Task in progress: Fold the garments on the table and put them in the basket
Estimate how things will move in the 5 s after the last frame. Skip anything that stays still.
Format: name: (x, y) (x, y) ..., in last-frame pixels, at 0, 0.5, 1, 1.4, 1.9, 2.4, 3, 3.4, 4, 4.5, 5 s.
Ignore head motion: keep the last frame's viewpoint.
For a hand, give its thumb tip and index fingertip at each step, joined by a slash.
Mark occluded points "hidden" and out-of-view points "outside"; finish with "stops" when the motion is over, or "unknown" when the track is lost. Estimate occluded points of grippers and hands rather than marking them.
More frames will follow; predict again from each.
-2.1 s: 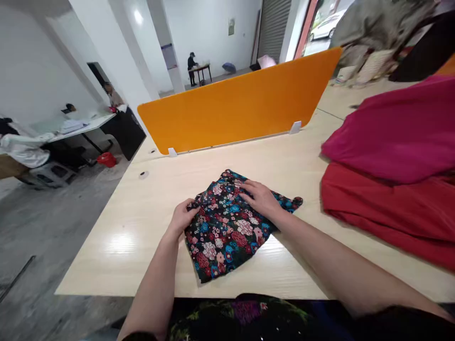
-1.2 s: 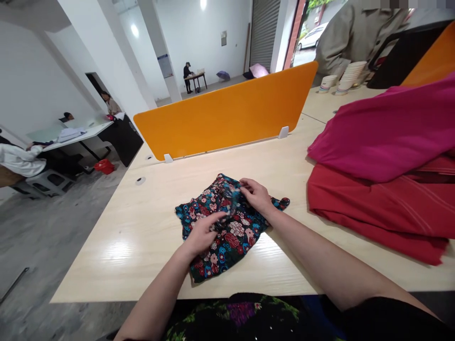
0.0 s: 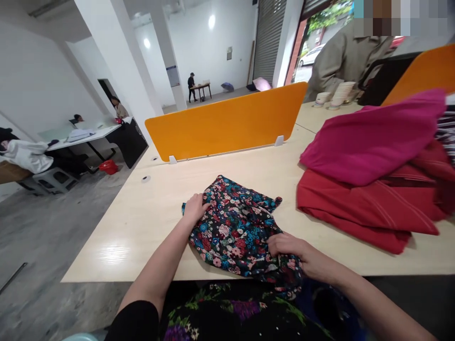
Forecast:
black floral shirt: (235, 229) (226, 219) (224, 217) (222, 218) (222, 218) (230, 225) (231, 237) (229, 235) (229, 214) (229, 216) (218, 210)
left hand: (209, 203)/(204, 199) (171, 218)/(164, 218) (185, 227)/(183, 214) (182, 224)/(181, 214) (174, 198)/(175, 199) (157, 219)/(157, 222) (198, 223)/(193, 224) (195, 202)/(193, 203) (190, 168)/(189, 158) (198, 192)/(202, 189) (152, 212)/(155, 211)
right hand: (290, 268)/(273, 263) (288, 211)/(276, 213) (259, 211)/(256, 200) (245, 192)/(242, 187) (256, 184)/(254, 187) (287, 237)/(291, 244) (225, 198)/(225, 188) (228, 180)/(231, 183) (234, 157)/(235, 159) (226, 198)/(222, 200) (215, 196)/(211, 192)

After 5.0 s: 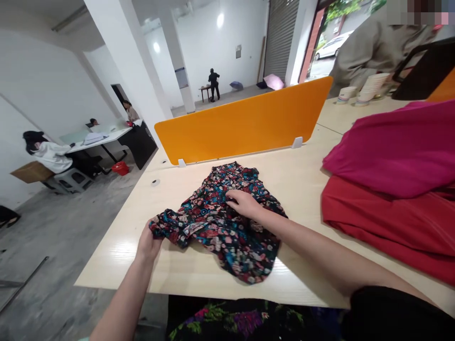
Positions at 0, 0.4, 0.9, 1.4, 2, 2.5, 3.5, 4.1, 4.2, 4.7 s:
black floral shirt: (231, 220) (226, 220) (230, 222) (231, 226) (227, 227) (227, 238) (227, 230) (229, 218) (229, 216) (233, 224)
left hand: (162, 221)/(164, 219) (181, 221)/(180, 215) (184, 224)/(181, 227) (152, 199)/(152, 197) (188, 258)/(194, 257) (180, 252)/(181, 240) (201, 197)/(197, 188) (214, 235)/(213, 222) (212, 269)/(209, 249) (197, 276)/(198, 280)
right hand: (227, 204)/(223, 199) (217, 194)/(216, 196) (244, 202)/(242, 200) (261, 262)/(250, 264) (257, 257)/(248, 258) (259, 241)/(252, 224) (235, 189)/(236, 179) (243, 185)/(240, 181) (245, 211)/(241, 204) (303, 269)/(294, 268)

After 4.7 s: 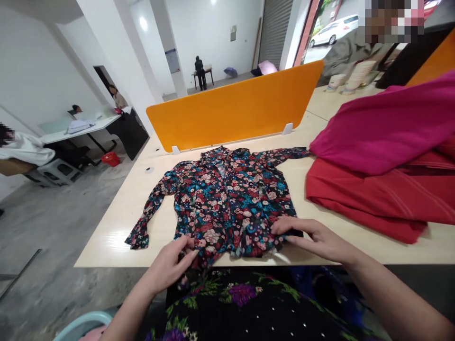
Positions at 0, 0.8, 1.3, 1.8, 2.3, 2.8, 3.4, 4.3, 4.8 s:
black floral shirt: (226, 201) (232, 207) (234, 211) (234, 212) (232, 212) (225, 201) (222, 200) (232, 209) (232, 207)
left hand: (193, 248)/(194, 251) (209, 258)/(206, 235) (209, 273)/(208, 277) (217, 240)/(219, 224) (230, 208)/(228, 193) (238, 205)/(235, 191) stops
right hand: (286, 233)/(278, 235) (275, 275)/(266, 264) (256, 266)/(258, 269) (250, 269)/(243, 266) (242, 202)/(238, 190) (234, 178)/(230, 172) (213, 158)/(214, 153) (288, 149)/(294, 146) (296, 132)/(297, 130)

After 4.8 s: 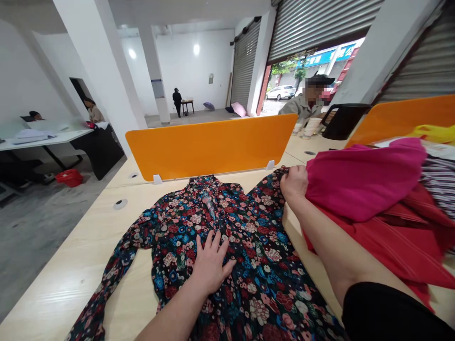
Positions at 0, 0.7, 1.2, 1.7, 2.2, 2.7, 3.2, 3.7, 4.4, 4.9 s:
black floral shirt: (224, 256) (223, 260) (225, 261) (220, 261) (221, 260) (222, 262) (229, 265) (222, 263) stops
left hand: (236, 261)/(230, 240) (235, 262)/(230, 242) (236, 263)/(230, 242) (232, 260)/(229, 241) (193, 206)/(196, 204) (185, 200)/(182, 196) (194, 220)/(197, 220) (212, 222)/(209, 210) (87, 289)/(91, 284) (40, 315)/(37, 315)
right hand: (287, 175)/(286, 172) (234, 201)/(227, 201) (244, 210)/(239, 209) (234, 211)/(232, 214) (253, 204)/(244, 196) (261, 198)/(258, 190) (246, 215)/(248, 219) (233, 222)/(229, 209) stops

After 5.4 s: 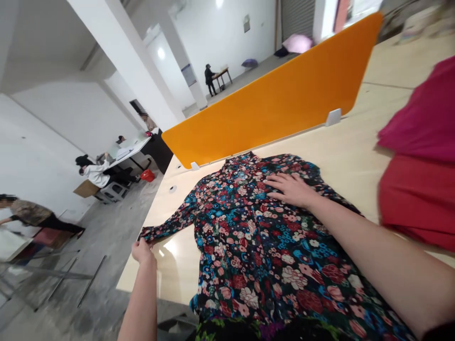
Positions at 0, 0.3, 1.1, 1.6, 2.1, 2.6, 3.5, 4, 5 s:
black floral shirt: (260, 237) (257, 236) (256, 235) (255, 234) (257, 234) (262, 236) (264, 232) (261, 234) (264, 250)
right hand: (267, 193)/(263, 183) (269, 189)/(264, 183) (262, 193)/(261, 195) (264, 180)/(262, 181) (252, 198)/(249, 186) (260, 195)/(257, 182) (269, 187)/(271, 174) (279, 210)/(277, 192) outside

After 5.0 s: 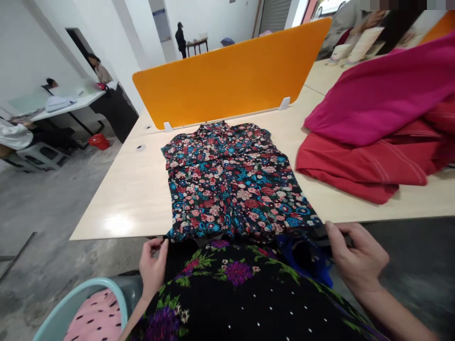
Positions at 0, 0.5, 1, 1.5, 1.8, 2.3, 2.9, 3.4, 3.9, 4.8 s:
left hand: (167, 240)/(161, 241) (183, 241)/(182, 234) (171, 249)/(164, 242) (214, 239)/(212, 239) (227, 232)/(222, 229) (214, 224)/(217, 225) (194, 217)/(194, 220) (167, 212)/(169, 214) (168, 203)/(172, 195) (169, 242)/(165, 239)
right hand: (324, 226)/(319, 228) (301, 241)/(297, 232) (302, 246)/(294, 238) (257, 238)/(249, 238) (245, 230)/(238, 225) (234, 235)/(227, 229) (241, 225)/(229, 220) (239, 225)/(227, 224) stops

